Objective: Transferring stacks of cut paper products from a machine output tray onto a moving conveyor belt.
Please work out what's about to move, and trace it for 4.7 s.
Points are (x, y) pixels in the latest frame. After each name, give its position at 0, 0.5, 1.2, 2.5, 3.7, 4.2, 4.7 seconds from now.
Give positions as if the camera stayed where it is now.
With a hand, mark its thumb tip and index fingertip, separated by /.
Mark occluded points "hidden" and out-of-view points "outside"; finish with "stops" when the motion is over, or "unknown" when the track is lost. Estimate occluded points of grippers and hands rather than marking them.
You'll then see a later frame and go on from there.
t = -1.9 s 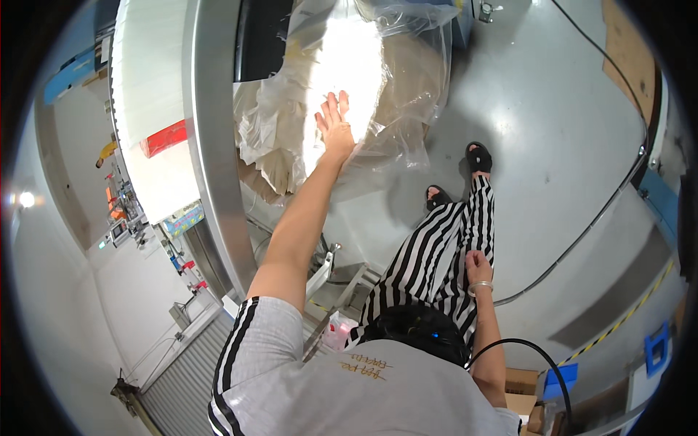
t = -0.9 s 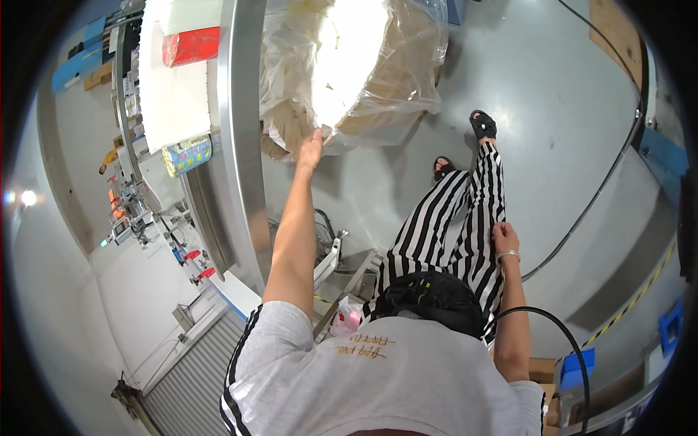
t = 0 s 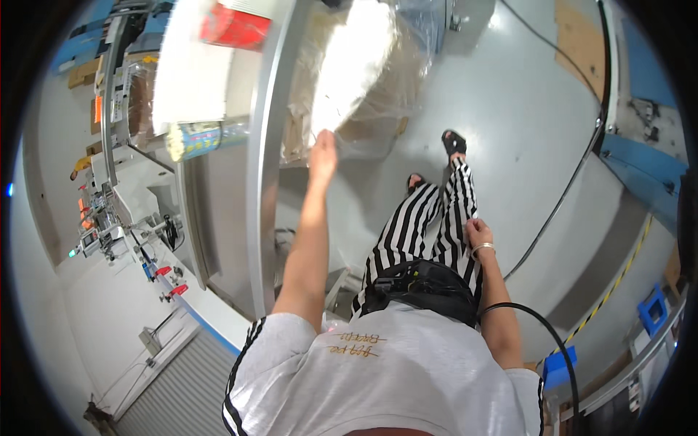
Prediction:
blue and yellow patterned can: (205, 137) (205, 137) (205, 137) (205, 137) (205, 137) (205, 137) (195, 150)
left hand: (331, 133)/(332, 134) (299, 178)/(299, 164) (237, 188)/(244, 186) (243, 209)/(248, 209) (250, 204)/(252, 202) (250, 224)/(261, 227) (179, 152)/(172, 149)
right hand: (469, 222)/(469, 222) (490, 212)/(489, 213) (384, 130)/(382, 121) (247, 168)/(263, 146) (250, 158)/(264, 141) (258, 180)/(273, 164) (255, 171)/(260, 164)

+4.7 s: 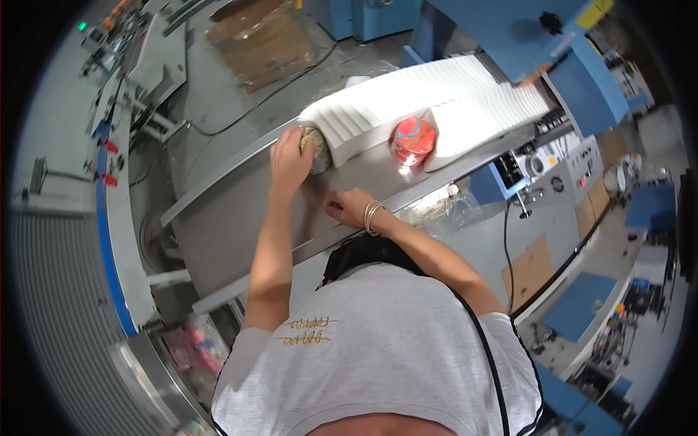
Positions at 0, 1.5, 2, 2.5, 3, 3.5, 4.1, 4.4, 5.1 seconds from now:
blue and yellow patterned can: (313, 150) (342, 197) (342, 197) (342, 197) (342, 197) (342, 197) (342, 197) (342, 197) (338, 189)
red patterned can: (412, 141) (419, 154) (415, 159) stops
long row of white paper napkins: (393, 98) (396, 99) (404, 93) (399, 99) (388, 107) (401, 99) (329, 132) (283, 168) (294, 164)
left hand: (308, 139)/(304, 129) (315, 129)/(317, 134) (314, 113)/(304, 123) (311, 115)/(293, 125) unknown
right hand: (329, 208)/(331, 205) (440, 164)/(438, 137) (478, 99)/(478, 85) (470, 64)/(473, 64) (472, 61)/(473, 64) (452, 70)/(465, 76) (390, 80)/(400, 80) (340, 116)/(359, 114) (312, 208)/(334, 174)

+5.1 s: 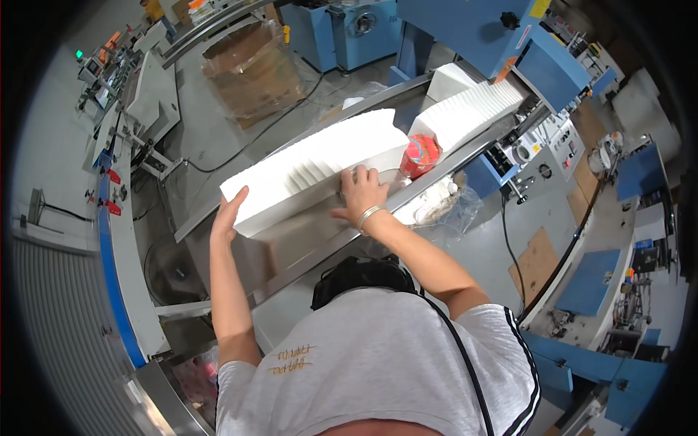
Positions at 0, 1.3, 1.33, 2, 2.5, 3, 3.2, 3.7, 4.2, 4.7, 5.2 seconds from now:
blue and yellow patterned can: (356, 187) (432, 92) (432, 92) (432, 92) (432, 92) hidden hidden hidden hidden hidden hidden
long row of white paper napkins: (314, 167) (313, 168) (311, 169) (264, 225) (280, 222) (272, 212) (240, 223) (157, 367) (178, 417) (166, 420) (162, 417)
left hand: (246, 189)/(237, 185) (236, 200)/(229, 200) (237, 199)/(230, 199) (207, 250)/(196, 247) (207, 253)/(207, 259) (235, 246)/(236, 237) (206, 257)/(209, 253) (164, 406)/(166, 401) outside (143, 376)/(140, 395) (149, 377)/(143, 381)
right hand: (332, 210)/(349, 177) (378, 114)/(397, 126) (376, 117)/(394, 128) (328, 163)/(340, 165) (359, 153)/(356, 166) (331, 185)/(334, 181) (296, 182)/(295, 168) (148, 321)/(146, 308) (155, 384)/(157, 378) (138, 372)/(147, 370) (146, 365)/(144, 368)

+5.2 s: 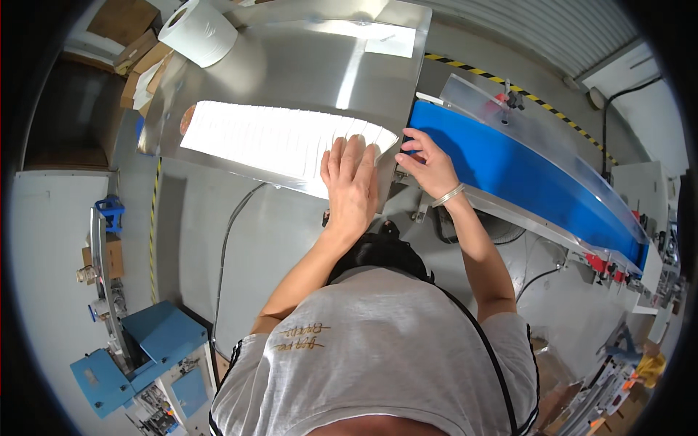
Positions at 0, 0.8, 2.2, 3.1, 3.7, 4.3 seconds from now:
long row of white paper napkins: (284, 142) (282, 141) (277, 138) (265, 138) (265, 136) (255, 134)
small stack of white napkins: hidden (490, 155) (619, 233) hidden hidden hidden
small stack of white napkins: hidden hidden (442, 141) (579, 203) stops
small stack of white napkins: hidden hidden hidden (468, 147) (544, 180) (544, 180)
small stack of white napkins: hidden hidden hidden hidden (404, 154) (625, 238)
left hand: (369, 170)/(372, 148) (358, 168)/(359, 149) (332, 163)/(333, 144) (330, 162)/(332, 144) (319, 160)/(315, 140) (325, 163)/(327, 144)
right hand: (399, 158)/(405, 134) (502, 147)/(526, 144) (456, 132)/(460, 136) (485, 136)/(499, 144) (402, 135)/(410, 133) (359, 156)/(354, 121)

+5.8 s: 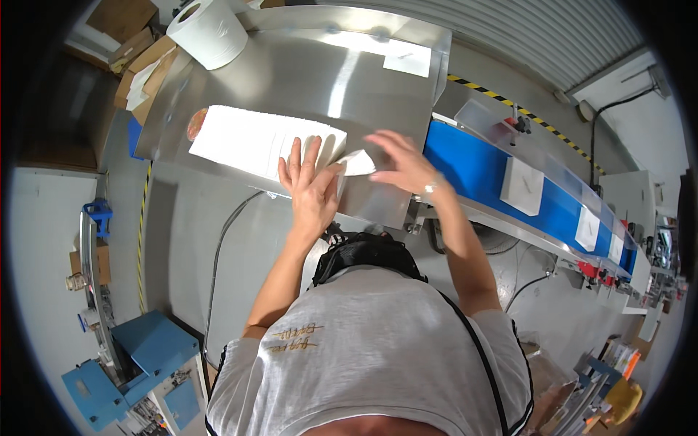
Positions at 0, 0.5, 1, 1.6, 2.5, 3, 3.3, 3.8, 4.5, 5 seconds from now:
long row of white paper napkins: (265, 144) (267, 142) (260, 141) (254, 139) (252, 136) (251, 138) (247, 135) (248, 140) (245, 136) (238, 135)
small stack of white napkins: (354, 163) (475, 160) (614, 242) (614, 242) (614, 242) (614, 242) hidden hidden hidden hidden
small stack of white napkins: hidden hidden (350, 153) (585, 218) (585, 218) (585, 218) (585, 218) (585, 218) hidden hidden
small stack of white napkins: hidden hidden hidden (321, 143) (506, 162) (506, 162) (506, 162) (506, 162) (506, 162) hidden
small stack of white napkins: hidden hidden hidden hidden (282, 120) (459, 156) (575, 204) stops
small stack of white napkins: hidden hidden hidden hidden hidden hidden (258, 110) (454, 155) (532, 180) (532, 180)
small stack of white napkins: hidden hidden hidden hidden hidden hidden hidden hidden (364, 143) (508, 174)
left hand: (330, 177)/(336, 165) (319, 168)/(321, 152) (315, 169)/(307, 149) (314, 174)/(317, 159) (305, 169)/(304, 152) (289, 165)/(292, 149) (296, 169)/(299, 153) (281, 162)/(280, 146) (276, 163)/(269, 143) (279, 165)/(281, 153)
right hand: (375, 176)/(371, 142) (488, 154)/(502, 160) (367, 159)/(372, 149) (353, 171)/(347, 136) (338, 163)/(338, 133) (478, 156)/(499, 152) (337, 163)/(334, 134) (469, 165)/(487, 156) (402, 145)/(407, 145) (344, 161)/(345, 130)

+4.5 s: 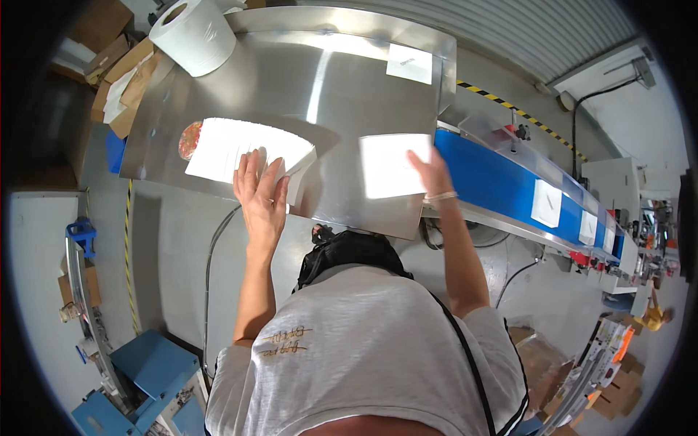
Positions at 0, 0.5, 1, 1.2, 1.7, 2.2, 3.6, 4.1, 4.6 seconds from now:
long row of white paper napkins: (251, 153) (242, 152) (243, 152) (245, 147) (241, 151) (233, 148) stops
small stack of white napkins: (393, 165) (535, 201) (535, 201) (535, 201) (535, 201) (535, 201) hidden hidden hidden
small stack of white napkins: hidden (302, 167) (438, 162) (475, 169) (533, 194) (533, 194) (533, 194) hidden hidden
small stack of white napkins: hidden hidden hidden hidden (338, 154) (600, 250) stops
small stack of white napkins: hidden hidden hidden hidden hidden (281, 154) (562, 234) stops
small stack of white napkins: hidden hidden hidden hidden hidden hidden (430, 157) (508, 190) (508, 190)
small stack of white napkins: hidden hidden hidden hidden hidden hidden hidden (281, 157) (456, 159)
left hand: (286, 181)/(278, 160) (290, 182)/(292, 170) (274, 174)/(274, 156) (277, 175)/(280, 159) (269, 173)/(265, 153) (270, 176)/(275, 164) (246, 168)/(248, 151) (258, 174)/(259, 158) (236, 163)/(238, 147)
right hand: (410, 155)/(412, 153) (355, 174)/(356, 142) (454, 154)/(465, 162) (461, 153)/(485, 146) (370, 151)/(379, 146) (358, 166)/(363, 135) (455, 152)/(459, 154) (291, 167)/(286, 141) (469, 153)/(478, 159)

